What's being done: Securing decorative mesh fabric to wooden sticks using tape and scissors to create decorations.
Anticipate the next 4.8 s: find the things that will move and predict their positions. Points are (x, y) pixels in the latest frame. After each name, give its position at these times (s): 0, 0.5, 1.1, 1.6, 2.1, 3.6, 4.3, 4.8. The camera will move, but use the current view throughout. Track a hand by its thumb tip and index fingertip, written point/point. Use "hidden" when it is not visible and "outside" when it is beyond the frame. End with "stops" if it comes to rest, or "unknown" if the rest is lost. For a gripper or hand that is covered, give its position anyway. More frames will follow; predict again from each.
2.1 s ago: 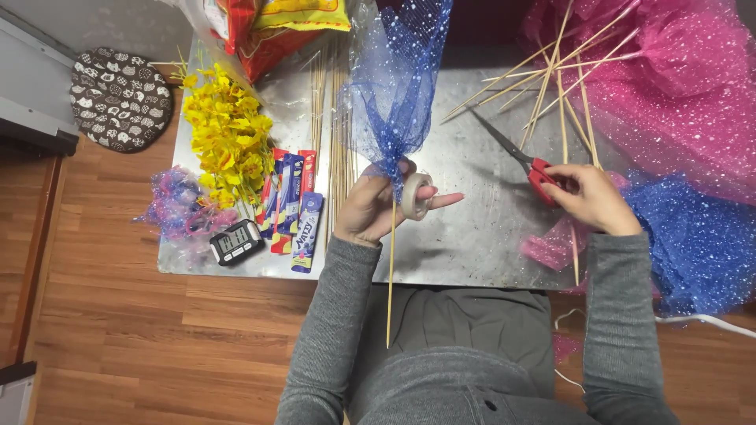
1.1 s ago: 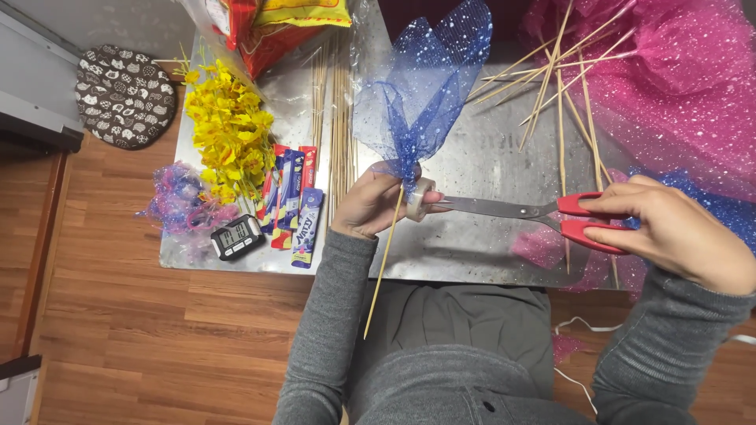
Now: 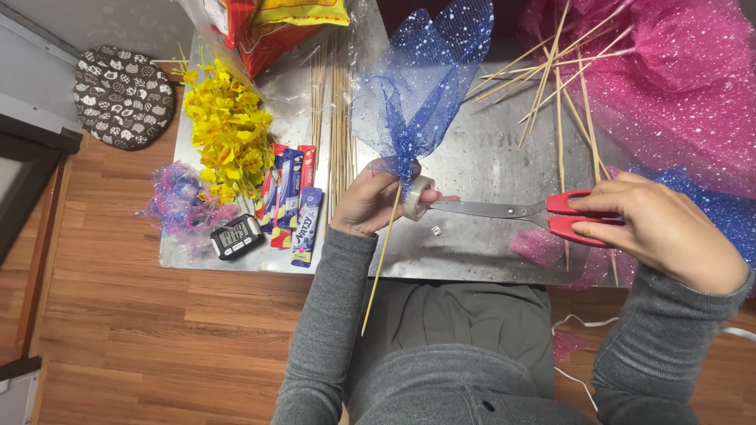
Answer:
wooden stick with blue mesh: (408, 149) (387, 144) (414, 141) (429, 142) (431, 146) (460, 160) (454, 162) (465, 169)
red-handled scissors: (532, 211) (548, 210) (480, 165) (479, 179) stops
clear tape roll: (417, 198) (410, 187) (436, 188) (471, 169) (492, 181) stops
left hand: (406, 170)/(412, 173) (385, 168)/(395, 164) (411, 164)/(424, 165) (427, 171)/(435, 168) (428, 169)/(438, 170) (455, 184)/(462, 183) (455, 177)/(463, 180) (465, 188)/(472, 194)
right hand: (577, 235)/(568, 212) (587, 238)/(582, 208) (503, 187)/(510, 177) (478, 166)/(474, 149) (491, 172)/(492, 151) (462, 192)/(486, 191) (479, 205)/(507, 157) (466, 184)/(506, 137)

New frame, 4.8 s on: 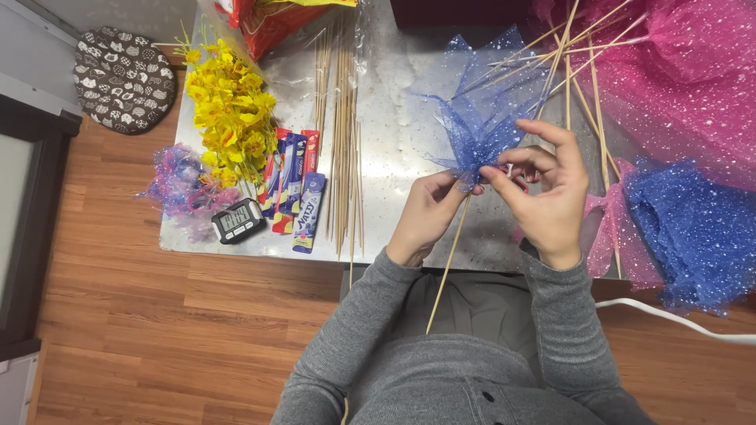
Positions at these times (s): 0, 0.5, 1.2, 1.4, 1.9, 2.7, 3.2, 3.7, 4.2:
left hand: (475, 174)/(482, 181) (467, 168)/(477, 181) (485, 172)/(489, 192) (472, 175)/(482, 191) (476, 172)/(484, 186) (475, 181)/(484, 191) (481, 187)/(490, 202) (481, 186)/(490, 194) (477, 184)/(489, 187)
right hand: (477, 169)/(521, 121) (482, 178)/(549, 129) (484, 165)/(524, 117) (527, 163)/(539, 157) (488, 184)/(497, 179) (481, 190)/(495, 186) (485, 189)/(501, 187) (490, 191)/(504, 189) (491, 190)/(505, 188)

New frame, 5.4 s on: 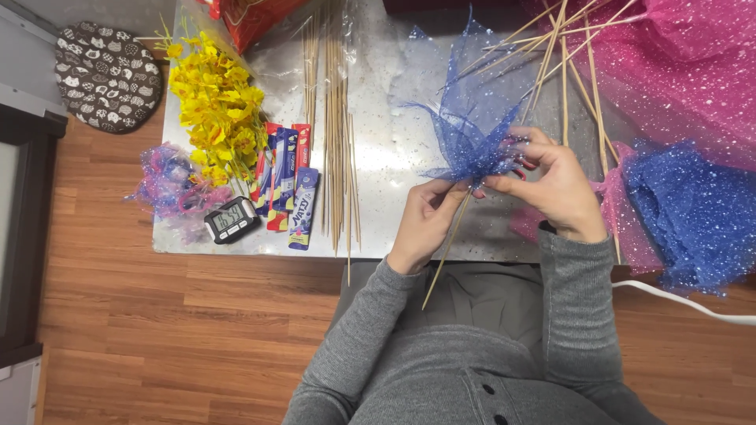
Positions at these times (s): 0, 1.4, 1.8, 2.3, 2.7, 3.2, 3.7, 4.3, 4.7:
wooden stick with blue mesh: (476, 157) (490, 159) (496, 161) (494, 169) (492, 163) (489, 168) (491, 154) (496, 159) (494, 162)
left hand: (471, 177)/(480, 185) (488, 191)/(489, 174) (492, 187)/(488, 170) (485, 197)/(492, 198) (479, 187)/(479, 180) (474, 193)/(478, 194) (473, 172)/(478, 175) (480, 182)/(484, 185) (478, 186)/(481, 191)
right hand: (480, 184)/(488, 158) (490, 191)/(494, 171) (488, 191)/(491, 167) (487, 199)/(488, 172) (485, 192)/(489, 170) (475, 197)/(476, 167) (471, 178)/(482, 162) (482, 192)/(490, 176) (476, 194)/(480, 177)

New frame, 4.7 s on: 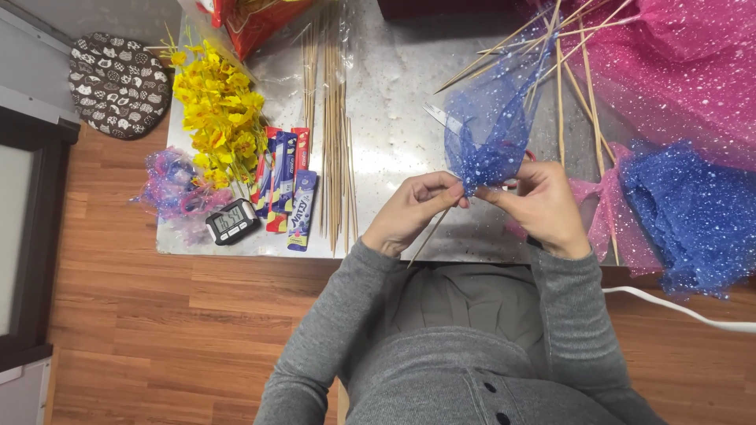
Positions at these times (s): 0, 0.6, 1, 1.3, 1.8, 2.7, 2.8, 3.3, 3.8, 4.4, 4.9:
wooden stick with blue mesh: (482, 162) (484, 152) (474, 161) (473, 165) (474, 179) (471, 156) (471, 157) (476, 157) (475, 169) (475, 164) (462, 161)
left hand: (467, 185)/(470, 191) (469, 176)/(465, 166) (469, 190)/(457, 166) (457, 186)/(453, 175) (456, 198)/(453, 195) (461, 194)/(454, 180) (462, 186)/(456, 175) (458, 184)/(456, 182) (459, 198)/(459, 200) (456, 191)/(456, 180) (462, 175)/(457, 178)
right hand: (464, 193)/(469, 177) (467, 175)/(478, 173) (461, 186)/(468, 184) (461, 189)/(466, 182) (470, 203)/(459, 188) (458, 182)/(462, 173) (455, 181)/(463, 174) (469, 187)/(474, 182) (458, 199)/(465, 178) (459, 194)/(465, 173) (457, 194)/(478, 203)

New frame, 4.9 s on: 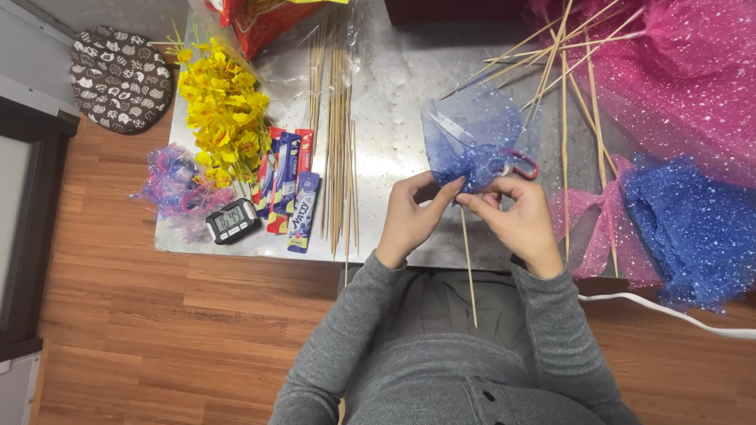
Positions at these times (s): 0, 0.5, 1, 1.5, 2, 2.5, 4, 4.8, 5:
wooden stick with blue mesh: (468, 168) (463, 166) (462, 165) (468, 174) (470, 177) (466, 176) (464, 176) (453, 178) (452, 172)
left hand: (468, 182)/(463, 185) (458, 180)/(458, 176) (455, 176)/(454, 166) (472, 182)/(472, 172) (469, 189)/(474, 180) (466, 187)/(468, 175) (459, 184)/(467, 174) (484, 206)/(466, 184) (467, 184)/(458, 177)
right hand: (462, 201)/(482, 211) (464, 205)/(473, 197) (468, 202)/(472, 190) (472, 199)/(481, 191) (482, 201)/(492, 192) (475, 210)/(484, 203) (455, 191)/(451, 194) (466, 196)/(474, 193) (465, 197)/(470, 194)

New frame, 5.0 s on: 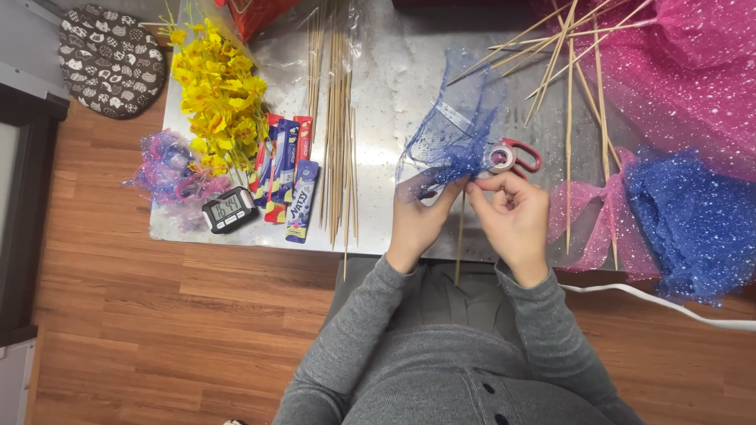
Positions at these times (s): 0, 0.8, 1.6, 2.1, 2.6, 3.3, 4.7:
wooden stick with blue mesh: (456, 163) (473, 167) (457, 157) (463, 162) (464, 162) (472, 154) (467, 158)
left hand: (472, 176)/(462, 168) (477, 178)/(480, 165) (470, 173)/(466, 174) (465, 176)/(469, 170) (455, 168)/(462, 189) (470, 182)/(450, 171) (464, 179)/(467, 168)
right hand: (469, 189)/(473, 186) (466, 189)/(473, 186) (466, 197)/(468, 192) (471, 187)/(472, 193) (458, 188)/(457, 190) (471, 189)/(474, 191) (456, 193)/(464, 200)

